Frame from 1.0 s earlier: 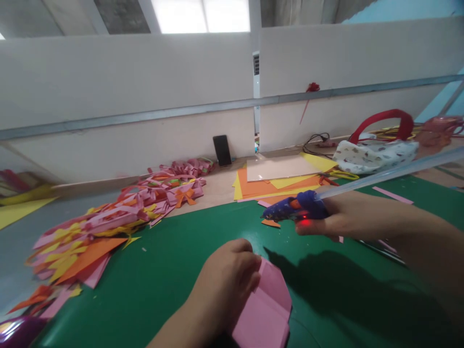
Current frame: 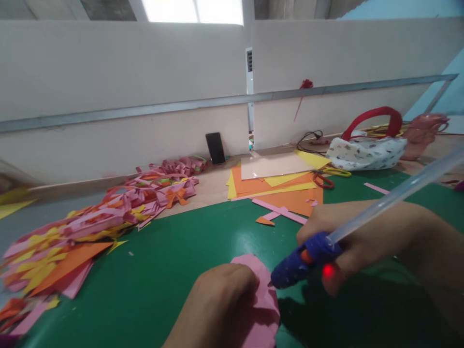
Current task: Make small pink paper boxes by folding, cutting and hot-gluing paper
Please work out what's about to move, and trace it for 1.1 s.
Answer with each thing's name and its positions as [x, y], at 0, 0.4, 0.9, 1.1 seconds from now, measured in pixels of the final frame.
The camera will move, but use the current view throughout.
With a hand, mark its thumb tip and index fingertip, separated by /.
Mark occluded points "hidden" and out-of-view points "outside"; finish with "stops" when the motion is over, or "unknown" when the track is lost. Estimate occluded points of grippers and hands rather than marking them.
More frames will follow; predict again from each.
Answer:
blue hot glue gun: [306, 260] [303, 275] [305, 273] [312, 255]
left hand: [259, 305]/[250, 315] [269, 305]/[249, 313] stops
right hand: [338, 305]/[307, 279] [330, 309]/[314, 287] [336, 314]/[319, 286] [344, 293]/[329, 270]

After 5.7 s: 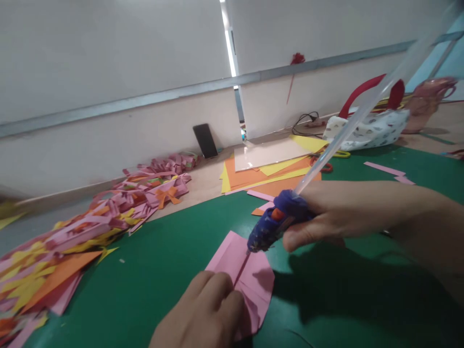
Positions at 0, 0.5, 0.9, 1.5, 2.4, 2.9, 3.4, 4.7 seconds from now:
blue hot glue gun: [279, 219] [283, 179] [342, 190] [410, 201] stops
folded pink paper box: hidden hidden [246, 276] [242, 280] [226, 224] [222, 236] [230, 247] [216, 243]
long pink paper strip: [270, 198] [270, 198] [270, 198] [270, 198] [270, 198] [270, 198] [270, 198] [298, 206]
right hand: [288, 251]/[286, 247] [285, 201]/[317, 221] unknown

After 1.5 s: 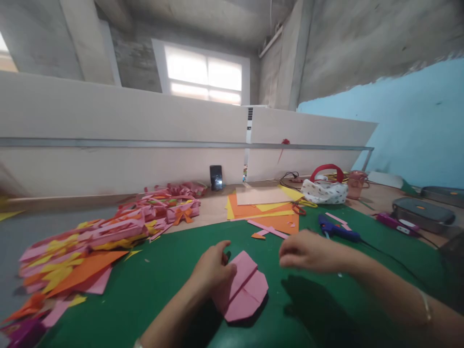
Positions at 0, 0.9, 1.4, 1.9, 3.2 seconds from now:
folded pink paper box: [241, 287] [239, 236] [236, 244] [240, 252] [223, 256]
long pink paper strip: [270, 230] [270, 230] [270, 230] [270, 230] [282, 228]
left hand: [230, 268]/[230, 242] [229, 238]/[228, 239] [225, 235]/[230, 237] unknown
right hand: [285, 255]/[289, 260] [245, 226]/[243, 221] [242, 234]/[238, 239] [238, 243]/[233, 243] [269, 224]/[270, 219]

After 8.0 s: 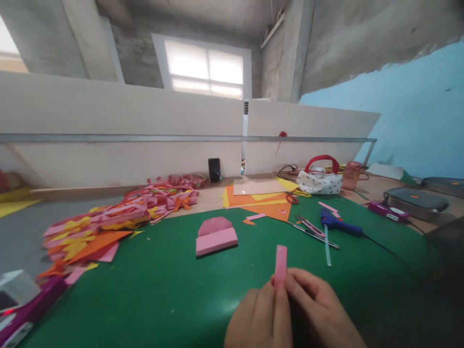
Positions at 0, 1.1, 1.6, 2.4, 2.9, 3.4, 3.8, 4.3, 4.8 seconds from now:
folded pink paper box: [216, 237] [217, 219] [219, 220] [219, 220] [219, 220] [220, 220] [219, 221] [212, 222] [211, 221]
long pink paper strip: [280, 276] [239, 217] [239, 220] [237, 222] [236, 222] [236, 223] [277, 223] [272, 217] [269, 212]
right hand: [282, 279]/[270, 291] [243, 215]/[246, 221] [242, 218]/[244, 224] [236, 229]/[238, 231] [235, 226]/[237, 230] [236, 227]/[236, 231] [238, 230]/[238, 233] [234, 228]/[234, 229] [232, 224]/[231, 224]

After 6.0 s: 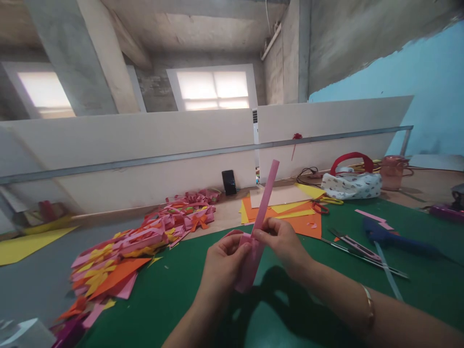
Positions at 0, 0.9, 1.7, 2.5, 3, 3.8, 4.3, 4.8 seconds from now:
folded pink paper box: [244, 261] [240, 257] [235, 261] [241, 253] [245, 243] [248, 241] [234, 236] [238, 243]
long pink paper strip: [264, 205] [261, 199] [244, 293] [247, 297] [252, 295] [248, 284] [243, 260] [243, 277]
left hand: [255, 243]/[252, 240] [253, 238]/[253, 244] [248, 238]/[247, 247] [250, 253]/[243, 241] [254, 263]/[256, 250] [250, 270]/[258, 245] [244, 252]/[227, 223] [244, 256]/[242, 242]
right hand: [253, 232]/[255, 235] [252, 236]/[251, 237] [255, 244]/[240, 246] [253, 237]/[253, 238] [260, 221]/[262, 217] [259, 221]/[259, 216] [246, 259]/[238, 250] [250, 257]/[239, 258]

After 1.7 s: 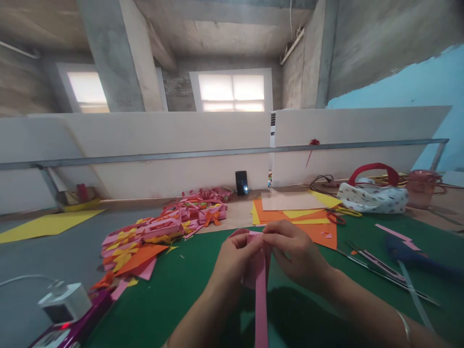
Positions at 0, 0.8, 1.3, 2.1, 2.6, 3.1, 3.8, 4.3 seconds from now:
folded pink paper box: [252, 258] [258, 251] [261, 243] [264, 242] [250, 234] [254, 242] [256, 258] [249, 262]
long pink paper strip: [261, 290] [263, 295] [267, 294] [264, 283] [258, 259] [259, 275] [264, 228] [247, 213]
left hand: [266, 238]/[264, 246] [267, 253]/[260, 241] [269, 264]/[271, 251] [265, 269]/[274, 247] [261, 251]/[243, 221] [261, 255]/[258, 241] [261, 249]/[261, 244] [256, 243]/[256, 240]
right hand: [272, 244]/[258, 244] [271, 237]/[270, 238] [279, 222]/[280, 220] [276, 223]/[276, 218] [262, 259]/[254, 249] [266, 256]/[256, 256] [265, 243]/[261, 245] [309, 236]/[309, 240]

